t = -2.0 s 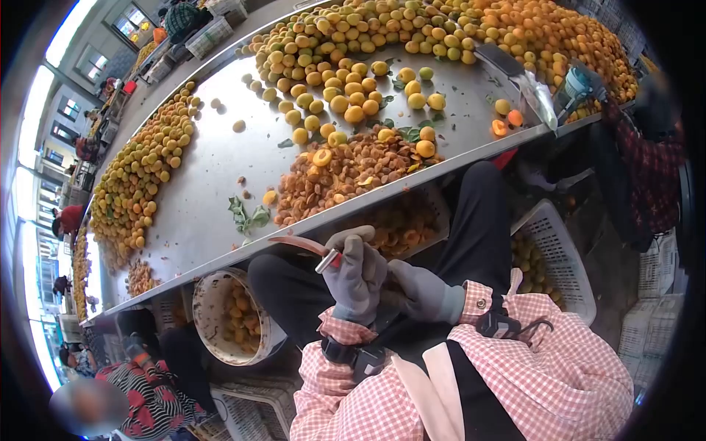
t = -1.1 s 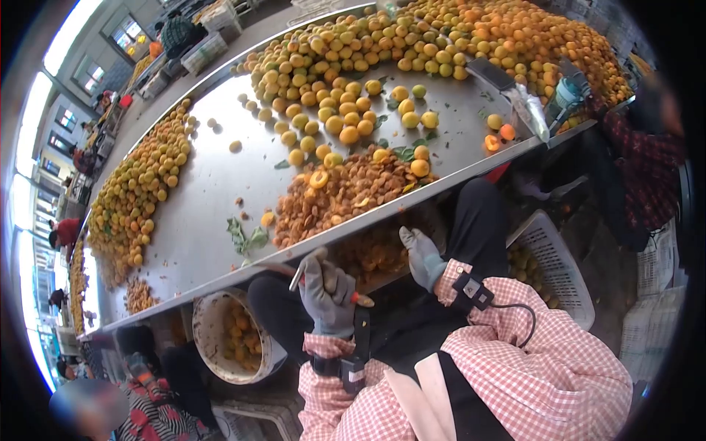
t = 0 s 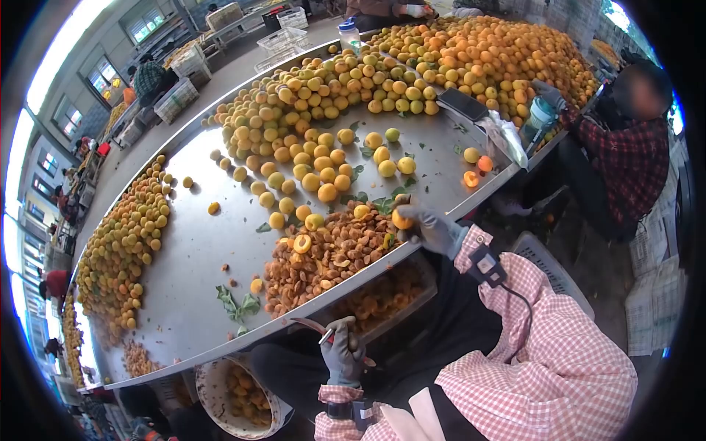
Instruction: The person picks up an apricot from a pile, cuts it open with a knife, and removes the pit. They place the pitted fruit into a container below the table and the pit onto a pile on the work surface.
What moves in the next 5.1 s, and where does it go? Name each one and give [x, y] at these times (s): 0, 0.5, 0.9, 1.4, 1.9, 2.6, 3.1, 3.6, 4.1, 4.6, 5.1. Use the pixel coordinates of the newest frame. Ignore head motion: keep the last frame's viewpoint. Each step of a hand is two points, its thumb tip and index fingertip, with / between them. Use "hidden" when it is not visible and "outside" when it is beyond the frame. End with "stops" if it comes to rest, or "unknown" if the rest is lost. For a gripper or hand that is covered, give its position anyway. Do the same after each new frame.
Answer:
red-handled curved knife: [327, 333] [379, 327] [384, 331] [393, 339] [393, 329] [384, 346] [385, 360] [382, 359] [378, 331] [386, 346] [389, 353]
yellow-orange apricot: [402, 218] [409, 270] [414, 314] [421, 337] [414, 330] [432, 312] [423, 336] [415, 336] [411, 320] [417, 326] [420, 332]
left hand: [343, 324]/[351, 321] [387, 330]/[371, 318] [397, 339]/[397, 330] [394, 343]/[384, 328] [395, 336]/[384, 318] [398, 348]/[395, 334] [397, 360]/[382, 346] [383, 359]/[373, 348] [379, 339]/[369, 322] [401, 354]/[392, 330] [399, 353]/[383, 344]
right hand: [401, 204]/[397, 214] [385, 319]/[377, 314] [415, 310]/[397, 306] [417, 356]/[404, 333] [403, 339]/[408, 323] [427, 333]/[416, 300] [414, 358]/[410, 329] [406, 356]/[403, 326] [393, 330]/[401, 308] [407, 342]/[404, 319] [409, 346]/[407, 322]

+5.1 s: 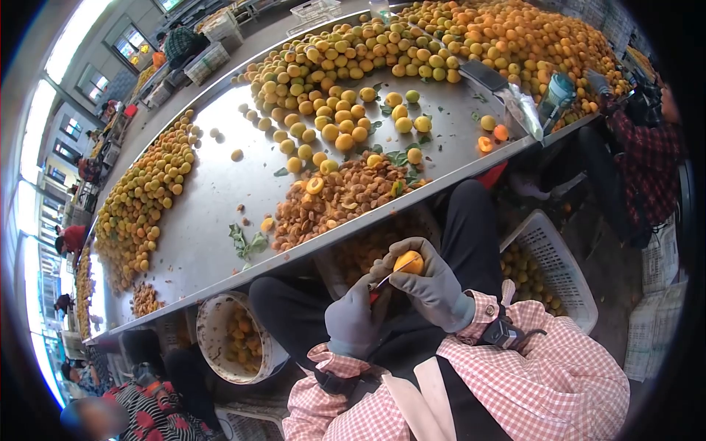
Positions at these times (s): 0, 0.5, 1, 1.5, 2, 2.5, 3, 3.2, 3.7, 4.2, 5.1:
red-handled curved knife: [377, 289] [378, 276] [376, 262] [369, 280] [379, 297] [376, 287] [376, 283] [376, 288] [376, 288] [375, 278] [372, 272]
yellow-orange apricot: [408, 265] [408, 261] [401, 245] [407, 258] [404, 272] [401, 269] [402, 265] [400, 268] [398, 267] [394, 247] [385, 258]
left hand: [388, 291]/[372, 278] [385, 286]/[372, 274] [382, 269]/[371, 257] [385, 284]/[378, 270] [391, 296]/[375, 286] [391, 295]/[373, 279] [385, 290]/[372, 274] [381, 291]/[371, 276] [384, 289]/[373, 275] [384, 281]/[373, 270] [372, 284]/[362, 274]
right hand: [395, 276]/[395, 250] [391, 265]/[399, 245] [382, 246]/[392, 233] [392, 269]/[392, 249] [392, 287]/[390, 263] [383, 284]/[385, 259] [382, 282]/[386, 253] [386, 286]/[385, 251] [386, 291]/[380, 259] [398, 249]/[384, 226] [381, 269]/[379, 245]

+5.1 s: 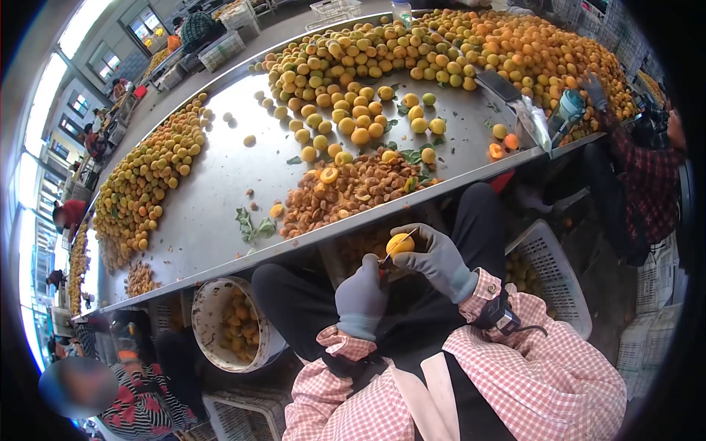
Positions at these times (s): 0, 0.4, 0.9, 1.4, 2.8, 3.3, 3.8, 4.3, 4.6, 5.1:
red-handled curved knife: [384, 261] [382, 260] [382, 256] [380, 259] [381, 262] [362, 244] [360, 250] [347, 251] [330, 250] [337, 256]
yellow-orange apricot: [400, 247] [397, 247] [393, 244] [392, 248] [403, 258] [400, 247] [402, 252] [399, 310] [401, 296] [398, 299]
left hand: [383, 274]/[374, 263] [379, 274]/[370, 263] [379, 270]/[370, 263] [376, 271]/[370, 264] [411, 268]/[391, 234] [369, 242]/[391, 229] [379, 245]/[380, 233] [364, 254]/[378, 238] [341, 238]/[350, 220] [356, 247]/[365, 236]
right hand: [397, 256]/[395, 234] [393, 259]/[391, 233] [399, 252]/[385, 243] [399, 250]/[389, 246] [413, 231]/[402, 242] [414, 226]/[402, 240] [396, 255]/[394, 243] [392, 294]/[381, 310] [389, 298]/[383, 297] [385, 310]/[381, 295]

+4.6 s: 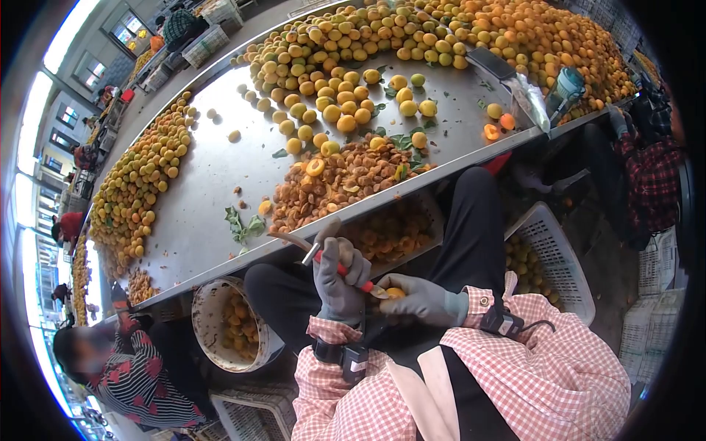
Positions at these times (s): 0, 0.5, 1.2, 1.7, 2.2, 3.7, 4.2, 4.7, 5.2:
red-handled curved knife: [316, 252] [321, 261] [317, 274] [325, 270] [315, 245] [323, 244] [356, 252] [364, 250] [358, 260]
yellow apricot: [398, 83] [398, 83] [398, 83] [398, 83] [398, 83] [398, 83] [384, 83] [393, 144] [417, 193]
left hand: [325, 239]/[335, 218] [340, 250]/[350, 237] [329, 271]/[361, 264] [344, 263]/[366, 264] [323, 228]/[346, 227] [343, 239]/[352, 247] [363, 249]/[372, 248] [384, 267]/[388, 256] [379, 268]/[381, 262]
right hand: [381, 299]/[375, 296] [378, 311]/[373, 294] [385, 313]/[373, 294] [383, 313]/[379, 291] [376, 287]/[377, 267] [387, 96]/[388, 89] [381, 88]/[384, 78] [388, 128]/[387, 135] [415, 180]/[415, 180]

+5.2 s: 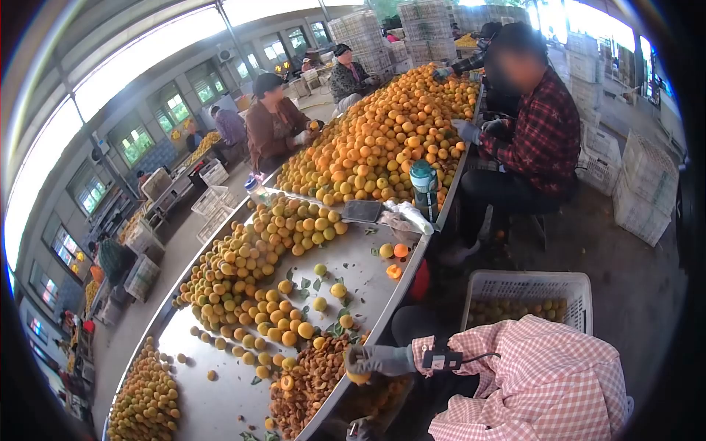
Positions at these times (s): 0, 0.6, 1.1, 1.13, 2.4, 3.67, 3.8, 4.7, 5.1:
red-handled curved knife: [355, 428] [352, 434] [368, 433] [370, 432] [384, 428] [370, 417] [369, 418] outside [375, 432]
yellow apricot: [357, 373] [408, 418] [406, 414] [408, 416] [398, 416] [381, 411] [381, 411] [382, 421] [375, 420]
left hand: [374, 424]/[372, 419] [362, 430]/[369, 427] [378, 427]/[376, 423] [382, 427]/[377, 422] [394, 429]/[382, 423] [386, 421]/[374, 416] [386, 422]/[367, 415] [395, 439]/[377, 433] [397, 429]/[373, 425]
right hand: [350, 367]/[351, 365] [397, 416]/[391, 425] [390, 406]/[377, 412] [389, 409]/[376, 413] [400, 434]/[382, 418] [375, 424]/[372, 412] [373, 420]/[372, 409] [391, 437]/[371, 422] [375, 435]/[361, 419]

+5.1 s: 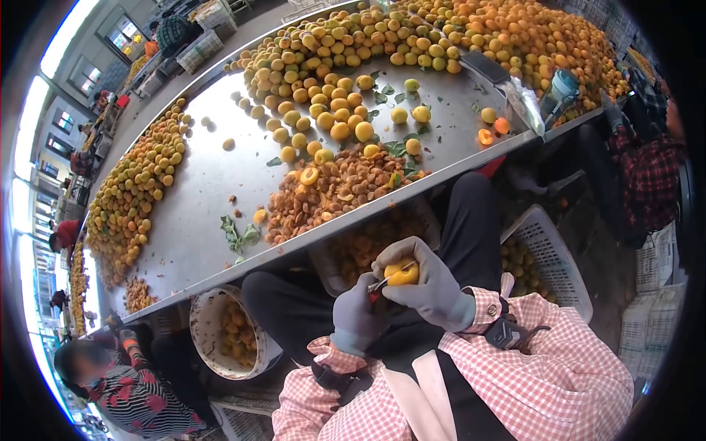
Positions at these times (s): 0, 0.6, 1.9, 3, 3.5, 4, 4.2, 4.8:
red-handled curved knife: [376, 288] [369, 280] [366, 266] [349, 280] [368, 268] [353, 276] [345, 264] [357, 267]
yellow apricot: [402, 273] [402, 245] [388, 244] [397, 233] [389, 273] [378, 272] [371, 265] [378, 262]
left hand: [399, 300]/[381, 278] [387, 284]/[380, 276] [366, 277]/[359, 269] [367, 284]/[361, 276] [402, 287]/[376, 245] [385, 279]/[370, 241] [372, 264]/[368, 231] [387, 266]/[373, 233]
right hand: [388, 293]/[389, 262] [403, 257]/[389, 225] [396, 246]/[382, 234] [412, 219]/[392, 221] [389, 249]/[382, 256] [393, 255]/[387, 260] [381, 251]/[382, 252] [390, 243]/[389, 250]

